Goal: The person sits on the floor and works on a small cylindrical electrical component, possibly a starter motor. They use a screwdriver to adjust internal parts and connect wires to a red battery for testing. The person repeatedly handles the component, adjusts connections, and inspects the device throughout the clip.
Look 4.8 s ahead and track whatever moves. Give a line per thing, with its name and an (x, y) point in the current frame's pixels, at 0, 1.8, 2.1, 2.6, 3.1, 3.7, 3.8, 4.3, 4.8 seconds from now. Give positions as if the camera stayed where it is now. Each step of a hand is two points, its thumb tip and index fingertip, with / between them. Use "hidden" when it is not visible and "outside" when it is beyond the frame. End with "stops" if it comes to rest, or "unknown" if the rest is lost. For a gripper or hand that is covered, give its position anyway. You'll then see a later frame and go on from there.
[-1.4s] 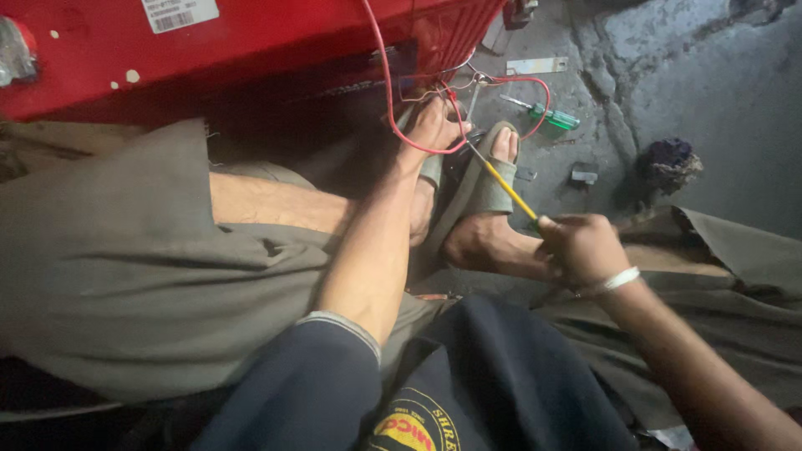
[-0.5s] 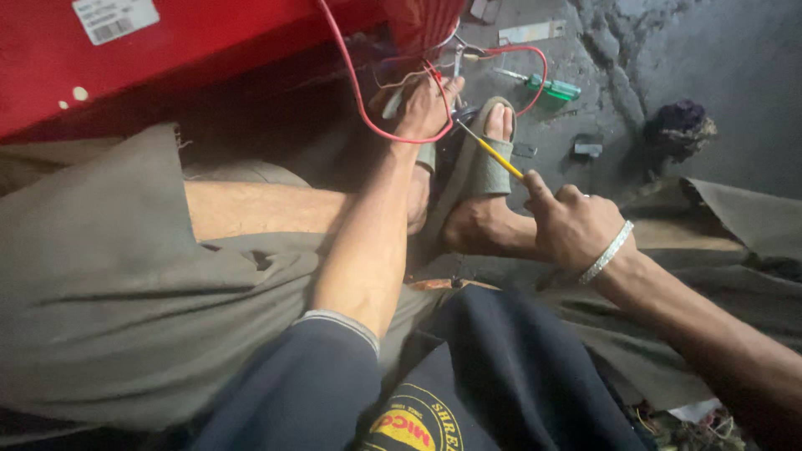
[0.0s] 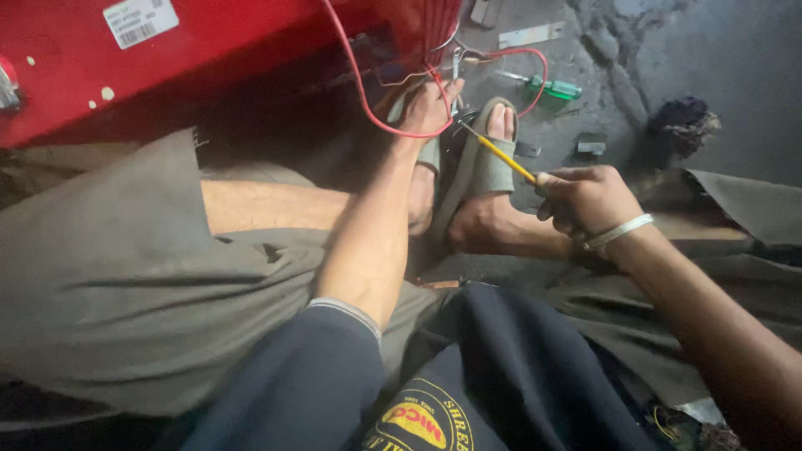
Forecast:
long yellow screwdriver with green handle: (524, 173) (512, 175) (544, 182) (559, 163) (577, 162) (573, 155) (573, 154) (571, 148) (539, 179)
small silver spanner: (455, 75) (437, 95) (425, 79) (427, 110) (437, 129) (454, 102) (453, 115) (432, 106) (412, 98)
round metal horn with black trumpet: (457, 121) (457, 121) (457, 121) (457, 121) (457, 121) (440, 132) (437, 148) (435, 128) (437, 131)
left hand: (459, 81)/(451, 95) (448, 82)/(438, 91) (433, 78)/(433, 74) (426, 142)/(405, 92) (437, 147)/(423, 134) (435, 114)/(433, 105) (434, 124)/(431, 114) (437, 113)/(435, 104) (423, 105)/(427, 95)
right hand: (543, 178)/(541, 186) (536, 175)/(530, 185) (570, 194)/(549, 182) (584, 180)/(561, 168) (596, 176)/(569, 176) (595, 175)/(566, 167) (596, 175)/(568, 169) (590, 167)/(565, 162) (547, 200)/(544, 181)

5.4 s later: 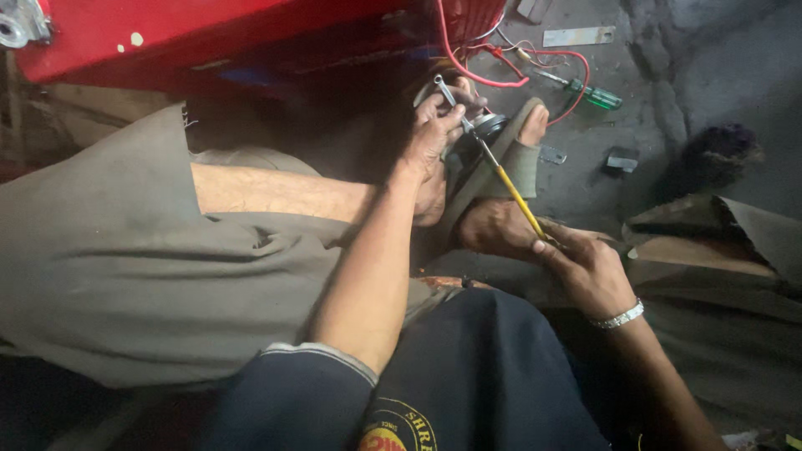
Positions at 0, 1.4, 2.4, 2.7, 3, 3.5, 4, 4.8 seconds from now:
small silver spanner: (452, 103) (453, 112) (455, 109) (456, 109) (456, 113) (461, 123) (459, 116) (451, 112)
left hand: (462, 107)/(467, 98) (463, 127)/(465, 125) (469, 123)/(470, 123) (469, 122)/(471, 124) (467, 125)/(470, 126) (476, 135)/(477, 137) (477, 130)/(476, 130) (466, 127)/(467, 127)
right hand: (538, 247)/(542, 222) (539, 247)/(549, 211) (535, 248)/(544, 216) (536, 244)/(545, 218) (546, 244)/(548, 220) (553, 244)/(547, 239) (565, 231)/(551, 243) (548, 246)/(566, 237)

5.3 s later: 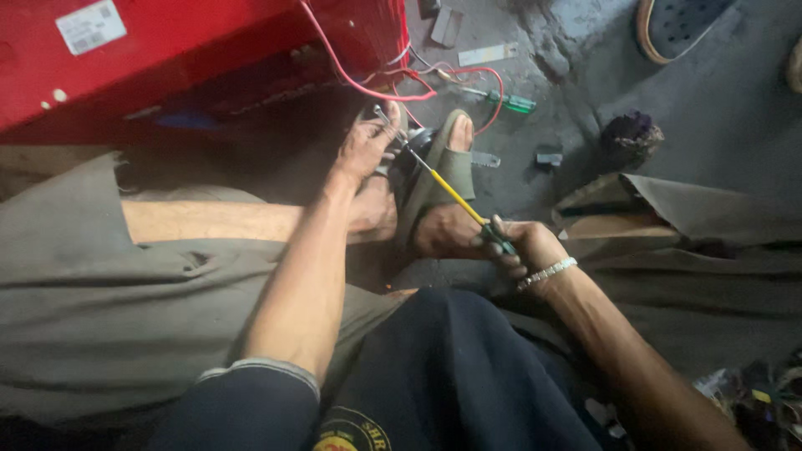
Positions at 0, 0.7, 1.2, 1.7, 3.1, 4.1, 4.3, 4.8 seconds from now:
long yellow screwdriver with green handle: (466, 207) (469, 207) (463, 210) (468, 211) (567, 84) stops
small silver spanner: (388, 123) (387, 123) (385, 126) (382, 119) (538, 120) stops
round metal horn with black trumpet: (411, 143) (411, 143) (411, 143) (411, 143) (426, 146) (485, 233) (465, 221) (405, 194)
left hand: (397, 115)/(401, 138) (392, 105)/(400, 139) (390, 108)/(399, 136) (389, 102)/(394, 121) (443, 149)/(439, 123) (473, 297)/(458, 138) (379, 246)/(439, 114) (354, 177)/(392, 102)
right hand: (497, 216)/(484, 234) (495, 240)/(505, 232) (473, 231)/(490, 239) (491, 214)/(481, 244) (588, 128)/(592, 124) (538, 213)/(511, 176) (504, 212)/(510, 162) (453, 215)/(474, 146)

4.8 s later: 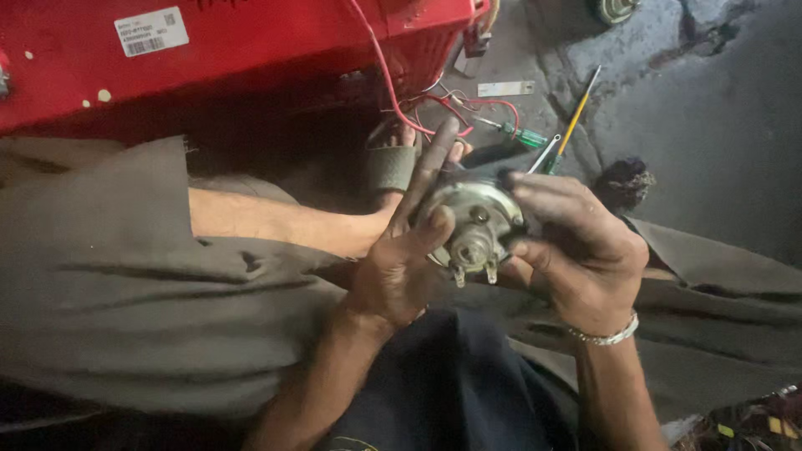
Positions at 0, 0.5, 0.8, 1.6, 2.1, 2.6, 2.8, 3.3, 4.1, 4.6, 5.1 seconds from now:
round metal horn with black trumpet: (470, 223) (450, 207) (457, 207) (444, 207) (444, 213) (315, 251) (301, 242) (353, 241) (374, 191) (384, 197) (386, 219)
thin wire with cream connector: (459, 100) (459, 100) (459, 100) (459, 100) (459, 100) (459, 100) (459, 100) (461, 88) (479, 118) (431, 282) (432, 275)
left hand: (430, 203)/(450, 134) (438, 202)/(431, 134) (456, 205)/(433, 131) (417, 197)/(453, 157) (414, 196)/(444, 151) (347, 243)/(386, 217) (337, 245)/(376, 228) (328, 253)/(371, 246) (292, 178)/(383, 137) (309, 172)/(394, 137) (313, 195)/(397, 149)
right hand: (507, 245)/(532, 184) (492, 257)/(483, 183) (496, 252)/(492, 182) (450, 269)/(477, 180) (481, 273)/(480, 191) (560, 146)/(557, 142) (511, 131)/(516, 124) (446, 112)/(449, 103) (478, 119)/(482, 110) (446, 291)/(451, 254) (455, 290)/(459, 270)

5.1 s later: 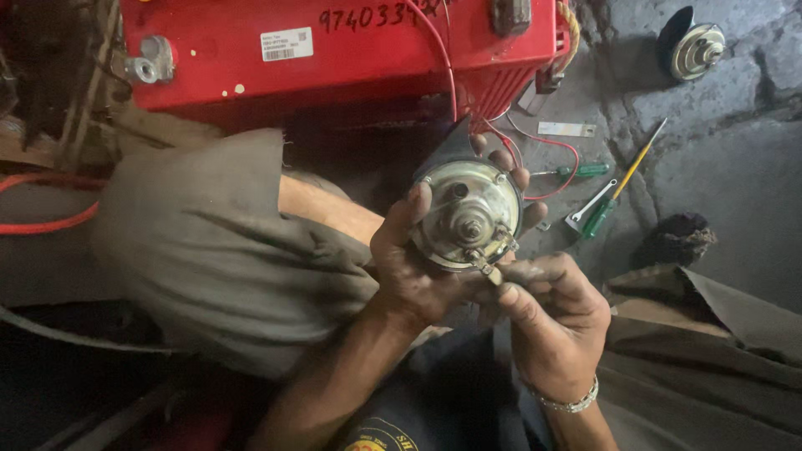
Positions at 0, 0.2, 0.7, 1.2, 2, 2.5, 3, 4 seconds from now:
round metal horn with black trumpet: (466, 215) (466, 217) (465, 219) (463, 217) (470, 219) (449, 207) (455, 186) hidden
thin wire with cream connector: (493, 273) (491, 275) (520, 258) (531, 259) (522, 243) (511, 227) (543, 184) hidden
black test wire: hidden hidden hidden hidden hidden hidden (503, 124) (529, 164)
left hand: (408, 188)/(478, 161) (412, 194)/(473, 162) (427, 204)/(479, 159) (424, 209)/(477, 161) (448, 231)/(509, 182) (415, 199)/(450, 189) (427, 193)/(458, 136) (78, 287)/(99, 165)
right hand: (507, 293)/(512, 276) (506, 289)/(515, 275) (528, 281)/(536, 264) (536, 282)/(543, 266) (521, 268)/(537, 270) (606, 190)/(609, 198) (524, 121)/(521, 113) (537, 155)/(534, 149)

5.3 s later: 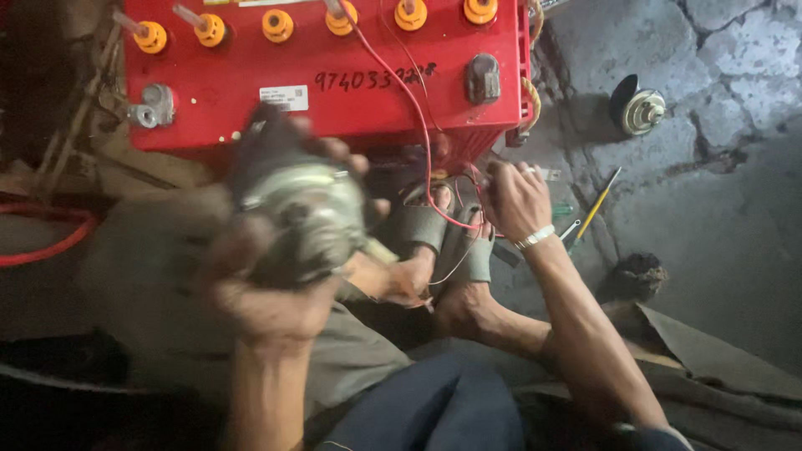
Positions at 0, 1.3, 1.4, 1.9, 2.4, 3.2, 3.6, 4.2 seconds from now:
round metal horn with black trumpet: (305, 219) (531, 117) (536, 113) (532, 117) stops
thin wire with cream connector: (380, 252) (562, 174) (566, 171) (561, 171) stops
black test wire: (484, 182) (590, 205) (593, 201) (549, 199) (544, 196) (544, 190) stops
left hand: (253, 234)/(300, 145) (526, 75)/(559, 41) (533, 67)/(560, 44) (539, 75)/(556, 44) (542, 78)/(556, 40) (546, 88)/(560, 46) (544, 88)/(559, 58) (541, 87)/(557, 64)
right hand: (485, 188)/(492, 171) (617, 244)/(646, 229) (582, 239)/(598, 223) (548, 206)/(561, 200) (550, 208)/(557, 196) stops

